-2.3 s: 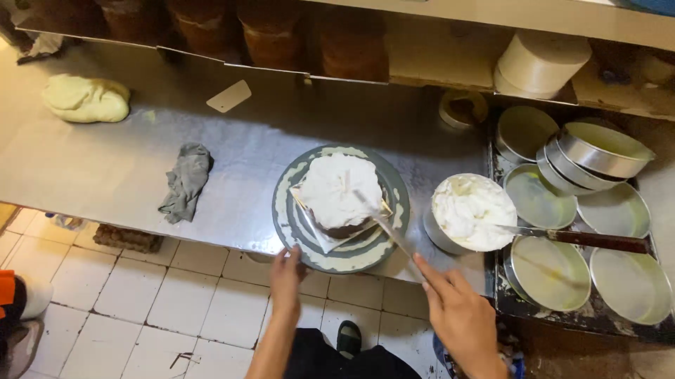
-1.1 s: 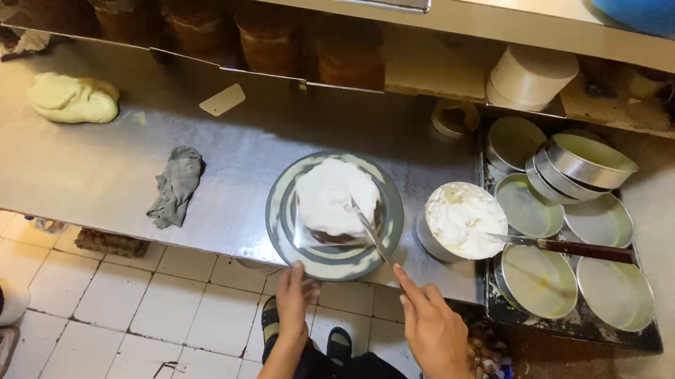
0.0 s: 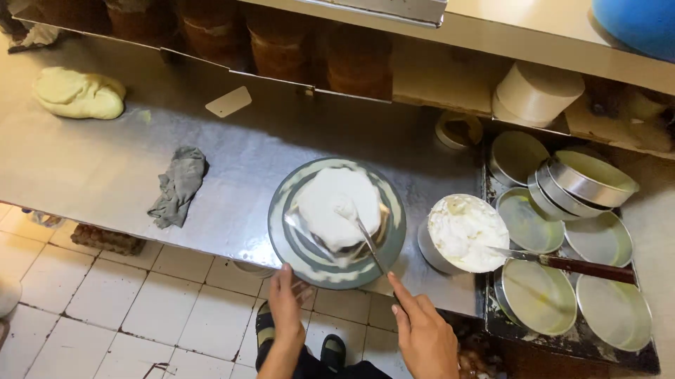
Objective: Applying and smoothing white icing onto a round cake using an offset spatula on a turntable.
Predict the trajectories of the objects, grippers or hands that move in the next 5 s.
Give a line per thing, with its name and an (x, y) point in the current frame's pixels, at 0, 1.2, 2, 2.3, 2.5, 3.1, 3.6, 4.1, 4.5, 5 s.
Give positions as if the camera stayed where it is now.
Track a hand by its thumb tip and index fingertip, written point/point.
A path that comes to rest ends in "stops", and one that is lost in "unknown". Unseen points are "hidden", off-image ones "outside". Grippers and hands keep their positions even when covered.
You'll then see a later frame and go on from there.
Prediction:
long serrated knife with black handle: (382, 265) (363, 287) (507, 348) (522, 343) (499, 313) outside outside (539, 261) (506, 310) (554, 328)
offset spatula with wooden handle: (564, 264) (564, 264) (564, 264) (564, 264) (564, 264) (564, 264) (498, 201) (508, 181) stops
left hand: (294, 269)/(304, 271) (314, 293)/(305, 266) (374, 350)/(379, 338) (385, 352)/(391, 341) (385, 357)/(391, 349) (539, 293)/(538, 256) (556, 151)/(549, 129) (435, 304)/(419, 257) (453, 305)/(431, 254) (430, 324)/(433, 288)
right hand: (398, 310)/(392, 276) (378, 310)/(371, 281) outside/(530, 371) (536, 375)/(552, 360) (519, 369)/(517, 333) outside outside (545, 271)/(535, 255) (522, 320)/(516, 313) (588, 369)/(567, 328)

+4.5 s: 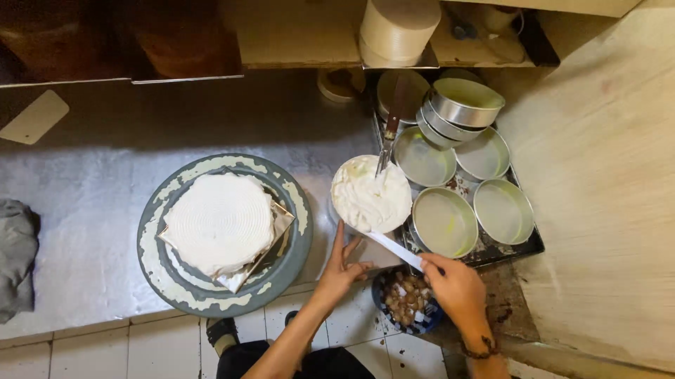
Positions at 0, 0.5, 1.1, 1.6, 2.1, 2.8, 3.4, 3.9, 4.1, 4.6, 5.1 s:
green worn cake turntable: (224, 235) (224, 235) (224, 235) (224, 235) (216, 241) (210, 247) (200, 255) (198, 261) (211, 256) (218, 247) (222, 241)
round white iced cake on foil board: (219, 226) (219, 226) (219, 226) (219, 226) (209, 230) (201, 242) (190, 252) (187, 257) (203, 251) (211, 242) (214, 232)
long serrated knife with black handle: (413, 259) (453, 264) (438, 230) (433, 244) (315, 181) (260, 169) (143, 250) (140, 261) (169, 244) (142, 257) (146, 236)
left hand: (368, 268)/(340, 222) (352, 291)/(350, 253) (378, 268)/(343, 224) (340, 309)/(336, 275) (237, 298)/(238, 275) (207, 279)/(202, 256) (210, 287)/(192, 259) (213, 296)/(198, 268) (231, 299)/(218, 274) (243, 295)/(239, 271) (257, 295)/(256, 271)
right hand: (427, 265)/(422, 258) (482, 290)/(463, 261) (450, 233)/(439, 229) (444, 248)/(435, 241) (334, 175)/(331, 170) (266, 158)/(269, 152) (160, 218)/(127, 220) (153, 248)/(134, 233) (184, 234)/(173, 216) (156, 243)/(149, 231) (166, 227)/(155, 207)

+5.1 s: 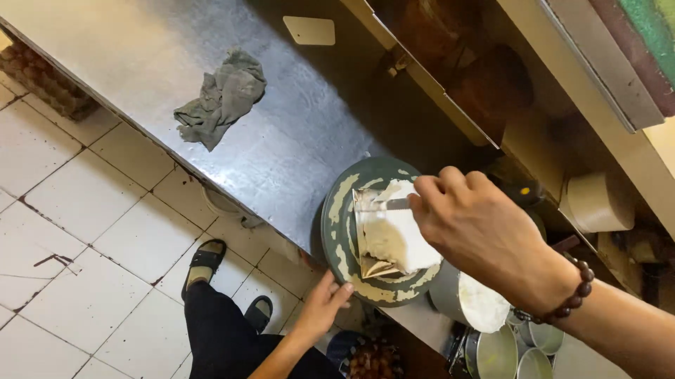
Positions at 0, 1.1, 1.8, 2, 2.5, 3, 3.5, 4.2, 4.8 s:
green worn cake turntable: (382, 232) (382, 231) (393, 236) (398, 242) (412, 245) (399, 242) (385, 234) stops
round white iced cake on foil board: (399, 226) (399, 225) (411, 233) (417, 239) (429, 240) (417, 239) (405, 232) stops
long serrated knife with black handle: (404, 204) (408, 215) (532, 277) (571, 340) (512, 346) (532, 315) (417, 237) (416, 247) (410, 238)
left hand: (348, 285)/(348, 264) (343, 278)/(345, 260) (319, 276)/(317, 257) (320, 275)/(309, 252) (324, 278)/(323, 263) (323, 269)/(315, 247) (338, 274)/(330, 250) (348, 281)/(343, 254) (339, 273)/(330, 248)
right hand: (436, 215)/(439, 196) (443, 220)/(437, 203) (573, 292)/(561, 277) (602, 361)/(581, 342) (523, 351)/(512, 341) (569, 346)/(552, 322) (449, 246)/(447, 217) (454, 246)/(454, 234) (459, 251)/(436, 230)

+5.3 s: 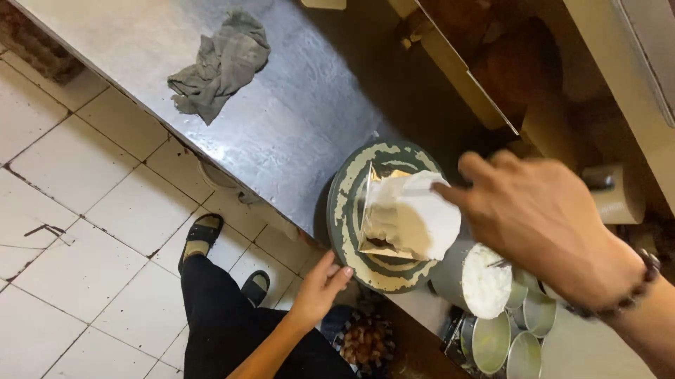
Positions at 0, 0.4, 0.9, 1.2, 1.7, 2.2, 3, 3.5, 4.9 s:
green worn cake turntable: (388, 216) (387, 215) (385, 212) (384, 211) (374, 211) (374, 209) (380, 204) (388, 211) (388, 204)
round white iced cake on foil board: (411, 216) (408, 215) (406, 210) (404, 210) (391, 210) (384, 204) (406, 203) (414, 210) (412, 204)
long serrated knife with black handle: (443, 192) (423, 214) (422, 198) (417, 218) (584, 282) (487, 316) (507, 257) (432, 210) (426, 178)
left hand: (348, 272)/(348, 247) (348, 271)/(348, 248) (349, 266)/(347, 246) (340, 254)/(339, 233) (318, 257)/(309, 232) (328, 259)/(314, 236) (332, 246)/(321, 223) (342, 255)/(338, 231) (349, 263)/(349, 239)
right hand: (472, 202)/(437, 180) (471, 220)/(458, 201) (461, 207)/(454, 189) (455, 220)/(465, 214) (625, 308)/(597, 283) (496, 325)/(489, 314) (555, 294)/(537, 264) (473, 217)/(442, 188) (460, 192)/(431, 168)

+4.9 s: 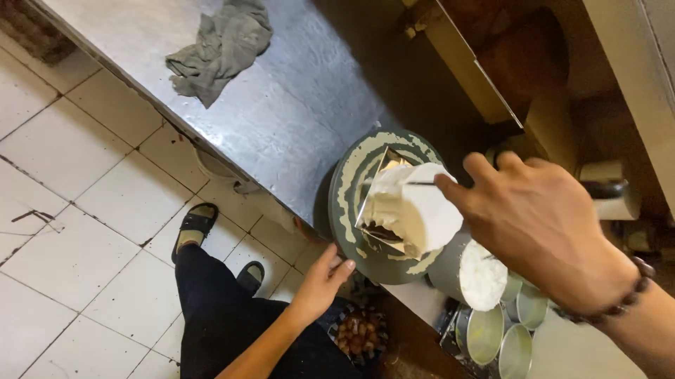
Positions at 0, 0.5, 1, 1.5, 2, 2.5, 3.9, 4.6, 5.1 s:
round white iced cake on foil board: (415, 207) (411, 205) (412, 208) (411, 209) (412, 209) (406, 206) (407, 207) (406, 200) (404, 197)
long serrated knife with black handle: (438, 184) (434, 185) (443, 232) (443, 194) (428, 230) (425, 223) (422, 217) (429, 226) (431, 226)
left hand: (350, 265)/(350, 240) (355, 266)/(355, 246) (340, 249)/(334, 223) (351, 272)/(355, 266) (353, 274)/(357, 267) (339, 250)/(337, 229) (347, 258)/(343, 232) (347, 259)/(349, 254) (348, 258)/(350, 250)
right hand: (472, 200)/(443, 175) (468, 194)/(466, 175) (492, 235)/(453, 210) (466, 212)/(452, 181) (469, 240)/(452, 214) (454, 231)/(452, 211) (465, 219)/(456, 199) (459, 236)/(459, 214) (457, 236)/(457, 213)

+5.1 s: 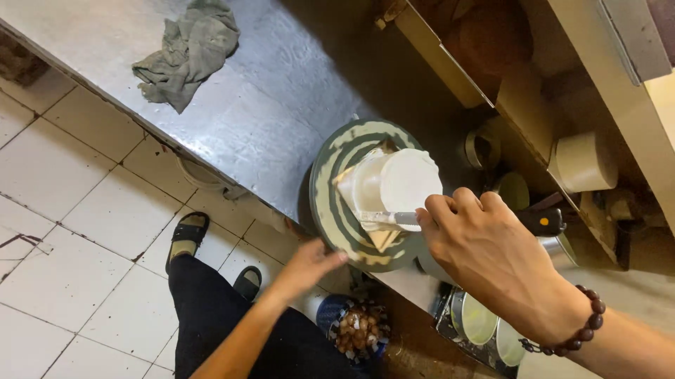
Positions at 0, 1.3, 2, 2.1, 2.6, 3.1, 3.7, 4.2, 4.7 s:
green worn cake turntable: (371, 196) (351, 187) (304, 170) (304, 170) (319, 174) (338, 182) stops
round white iced cake on foil board: (395, 191) (366, 182) (309, 155) (309, 155) (320, 160) (342, 167) stops
long serrated knife with black handle: (417, 218) (449, 288) (441, 322) (460, 333) (406, 322) (423, 272) (404, 261) (399, 256) (392, 254)
left hand: (342, 254)/(344, 246) (295, 217)/(295, 197) (232, 220)/(237, 212) (228, 218)/(233, 213) (266, 181)/(269, 181) (315, 263)/(307, 254) (321, 253)/(315, 258) (306, 235)/(303, 239) (319, 250)/(313, 255)
right hand: (442, 226)/(441, 203) (493, 317)/(467, 290) (443, 353)/(447, 321) (465, 367)/(468, 338) (413, 345)/(401, 346) (420, 319)/(432, 289) (401, 311)/(410, 277) (394, 312)/(404, 275) (387, 310)/(398, 272)

